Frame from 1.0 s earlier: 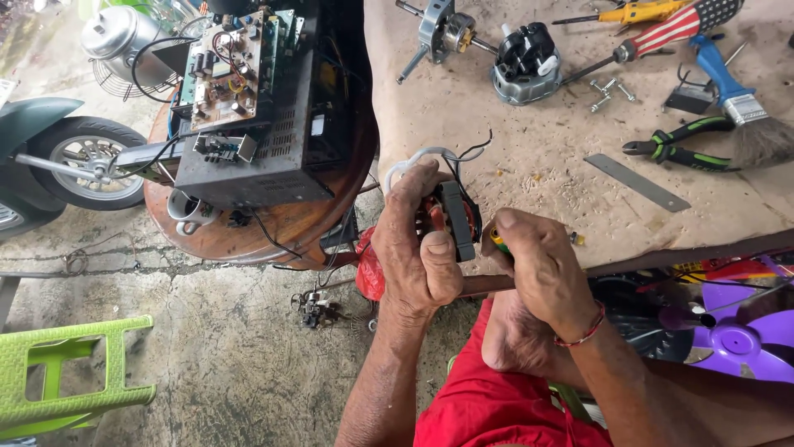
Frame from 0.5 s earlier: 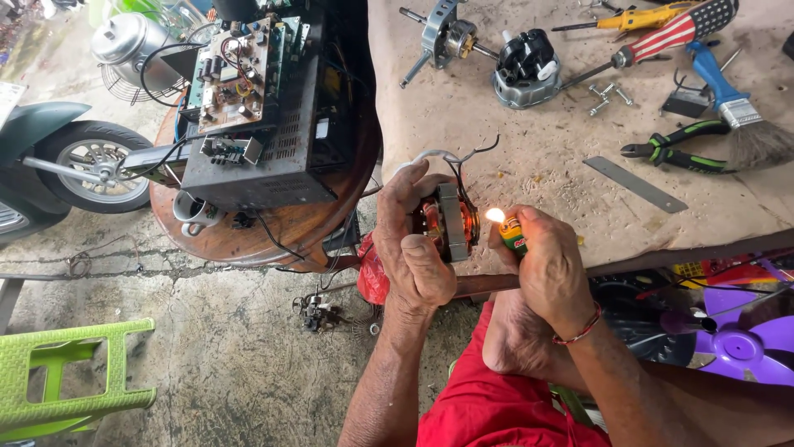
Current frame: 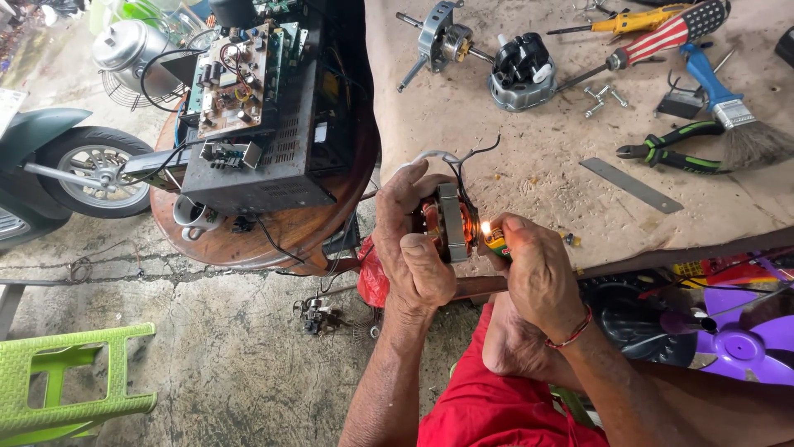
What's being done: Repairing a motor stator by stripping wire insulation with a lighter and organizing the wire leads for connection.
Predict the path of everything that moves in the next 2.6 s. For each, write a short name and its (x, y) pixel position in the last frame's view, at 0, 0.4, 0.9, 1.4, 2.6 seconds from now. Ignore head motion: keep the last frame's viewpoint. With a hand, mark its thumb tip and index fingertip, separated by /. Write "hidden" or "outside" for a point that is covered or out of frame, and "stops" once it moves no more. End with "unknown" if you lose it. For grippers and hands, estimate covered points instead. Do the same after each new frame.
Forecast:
right hand: (508, 226)/(480, 241) (509, 229)/(479, 244) (509, 231)/(479, 250) (514, 228)/(485, 249) (510, 243)/(484, 248)

